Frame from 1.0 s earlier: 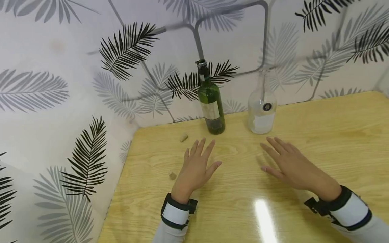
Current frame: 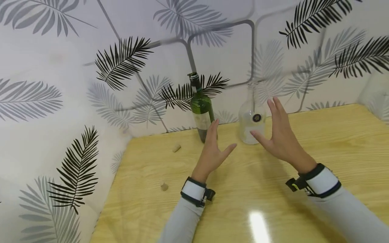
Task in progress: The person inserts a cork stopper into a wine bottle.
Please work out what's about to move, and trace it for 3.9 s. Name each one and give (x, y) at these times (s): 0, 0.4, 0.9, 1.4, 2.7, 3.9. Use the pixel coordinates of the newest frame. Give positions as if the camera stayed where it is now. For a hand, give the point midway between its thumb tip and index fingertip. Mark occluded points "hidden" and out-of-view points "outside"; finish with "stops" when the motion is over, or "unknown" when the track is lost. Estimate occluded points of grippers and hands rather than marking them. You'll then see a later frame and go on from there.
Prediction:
clear glass bottle: (252, 119) (252, 119) (252, 119) (251, 123) (247, 177) (244, 165)
short flat-topped cork stopper: (164, 187) (164, 187) (164, 187) (164, 187) (164, 187) (212, 144)
left hand: (225, 130) (244, 112) (247, 110) (246, 116) (234, 167) (214, 143)
right hand: (256, 116) (253, 100) (249, 107) (248, 113) (243, 167) (236, 134)

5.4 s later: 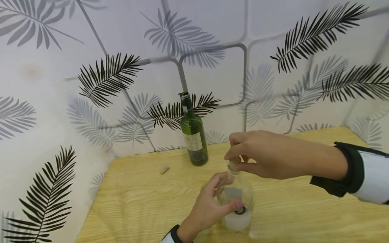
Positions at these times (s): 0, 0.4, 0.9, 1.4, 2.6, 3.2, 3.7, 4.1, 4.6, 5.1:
clear glass bottle: (236, 198) (236, 198) (236, 199) hidden (235, 196) (235, 198) (237, 190) (241, 152) (241, 142) (242, 142)
short flat-topped cork stopper: (234, 162) (236, 161) (236, 164) (236, 161) (235, 159) (234, 160) (236, 152) (241, 114) (242, 105) (243, 106)
right hand: (228, 165) (229, 164) (231, 164) (229, 165) (229, 163) (228, 178) (229, 180) (235, 143) (237, 129) (198, 115)

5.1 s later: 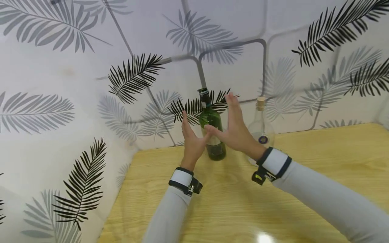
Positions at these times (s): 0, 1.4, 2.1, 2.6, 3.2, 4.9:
green wine bottle: (211, 127) (230, 178) (239, 199) (246, 199) (257, 207) (259, 212)
cylindrical wine cork: (184, 163) (184, 163) (184, 163) hidden hidden (252, 174)
left hand: (200, 119) (231, 177) (241, 199) (198, 167) (206, 165) (265, 197)
right hand: (217, 111) (222, 166) (231, 187) (238, 191) (252, 190) (255, 171)

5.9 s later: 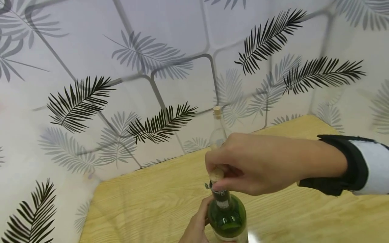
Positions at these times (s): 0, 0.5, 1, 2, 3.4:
left hand: (226, 206) (223, 208) (223, 210) (215, 204) unknown
right hand: (217, 180) (215, 180) (212, 180) (218, 203) unknown

